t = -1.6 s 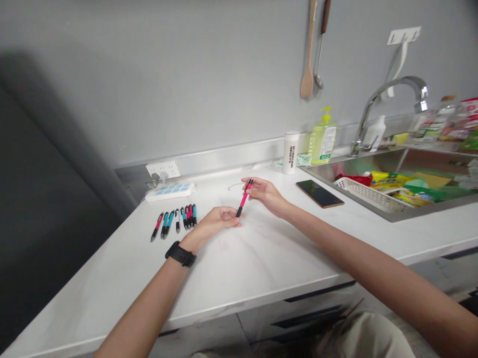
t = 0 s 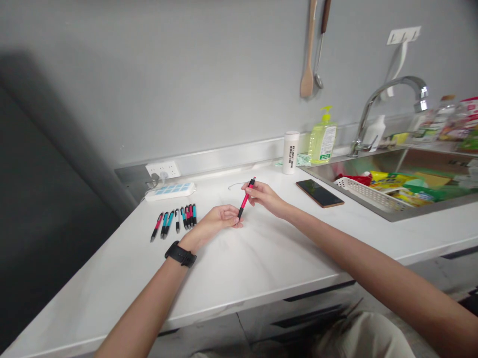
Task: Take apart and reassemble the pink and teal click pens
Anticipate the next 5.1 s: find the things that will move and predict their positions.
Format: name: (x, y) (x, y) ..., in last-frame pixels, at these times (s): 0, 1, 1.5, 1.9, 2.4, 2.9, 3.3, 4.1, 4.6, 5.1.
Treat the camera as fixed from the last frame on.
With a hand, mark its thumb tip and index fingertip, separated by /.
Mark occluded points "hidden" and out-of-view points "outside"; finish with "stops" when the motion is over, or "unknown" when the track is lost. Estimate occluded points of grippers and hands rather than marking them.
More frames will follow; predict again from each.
pink click pen with black grip: (246, 200) (246, 201) (246, 200) (252, 203) (253, 206) (249, 211) (251, 216) (267, 207) (266, 208) (261, 210)
left hand: (241, 220)/(242, 216) (242, 221)/(240, 216) (242, 223)/(239, 218) (218, 219)/(216, 227) (223, 227)/(219, 234) (222, 216)/(215, 223) (218, 211)/(211, 221) (221, 214)/(213, 223) stops
right hand: (245, 192)/(242, 191) (243, 198)/(242, 199) (242, 193)/(247, 178) (248, 191)/(246, 183) (245, 194)/(244, 184) (248, 200)/(246, 193) (244, 199)/(244, 196) (255, 191)/(257, 192) (264, 195)/(264, 196) (259, 209)/(258, 204)

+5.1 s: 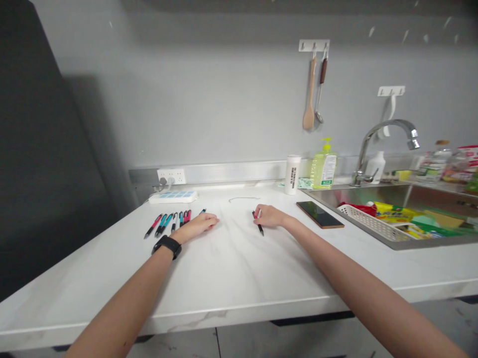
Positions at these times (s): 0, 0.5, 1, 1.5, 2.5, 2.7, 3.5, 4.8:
pink click pen with black grip: (258, 224) (260, 223) (259, 218) (269, 216) hidden hidden hidden hidden
teal click pen with black grip: (202, 213) (202, 213) (202, 213) (199, 218) (236, 219) (236, 217) (248, 224) (256, 225)
left hand: (220, 222)/(211, 227) (221, 222)/(210, 227) (196, 215)/(193, 222) (199, 224)/(193, 225) (231, 226)/(225, 232) (230, 223)/(227, 230) (223, 222)/(212, 227) (226, 225)/(215, 230)
right hand: (257, 222)/(256, 217) (260, 221)/(259, 219) (261, 221)/(259, 219) (269, 217)/(269, 214) (243, 209)/(244, 211) (242, 213)/(243, 208) (257, 215)/(256, 211) (251, 211)/(248, 205)

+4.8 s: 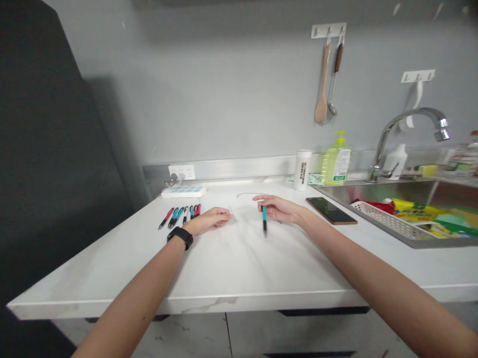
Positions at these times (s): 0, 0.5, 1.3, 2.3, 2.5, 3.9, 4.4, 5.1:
teal click pen with black grip: (264, 219) (239, 207) (244, 212) (245, 203) (252, 209) (250, 220) (247, 218) (243, 200)
right hand: (259, 205)/(256, 200) (259, 204)/(254, 197) (260, 205)/(255, 199) (262, 218)/(260, 205) (261, 217)/(259, 205) stops

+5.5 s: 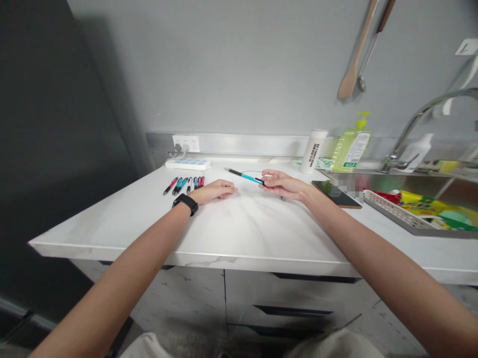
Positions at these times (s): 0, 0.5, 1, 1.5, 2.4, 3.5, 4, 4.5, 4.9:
teal click pen with black grip: (245, 176) (249, 189) (265, 181) (279, 187) (250, 175) (248, 182) (263, 187) (260, 186) (258, 186)
left hand: (239, 191)/(229, 195) (239, 191)/(229, 194) (240, 190)/(228, 194) (239, 191)/(228, 195) (237, 179)/(236, 193) (237, 194)/(235, 195) stops
right hand: (264, 184)/(264, 176) (265, 186)/(260, 175) (263, 182)/(260, 177) (261, 185)/(256, 179) (263, 191)/(258, 180) (264, 185)/(257, 175) (266, 194)/(259, 178) unknown

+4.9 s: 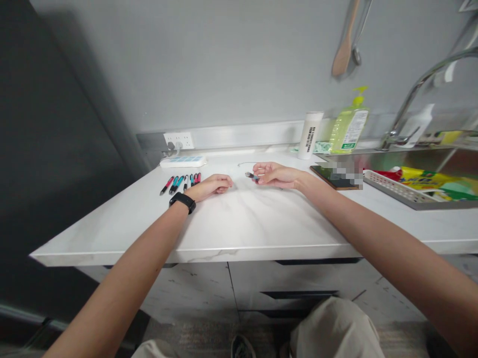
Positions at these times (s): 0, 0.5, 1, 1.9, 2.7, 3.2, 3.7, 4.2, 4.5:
teal click pen with black grip: (253, 177) (247, 183) (275, 181) (247, 177) (242, 176) (235, 177) (239, 176) (242, 177) (240, 182)
left hand: (234, 186)/(230, 188) (233, 186)/(230, 188) (234, 184)/(230, 189) (233, 186)/(230, 187) (233, 179)/(230, 180) (230, 181)/(227, 183) (232, 183)/(230, 181) (233, 179)/(232, 181) (233, 186)/(231, 177)
right hand: (259, 182)/(256, 172) (259, 176)/(254, 169) (256, 172)/(252, 170) (262, 181)/(260, 168) (256, 175)/(256, 170) (248, 179)/(249, 173) (253, 180)/(252, 170) stops

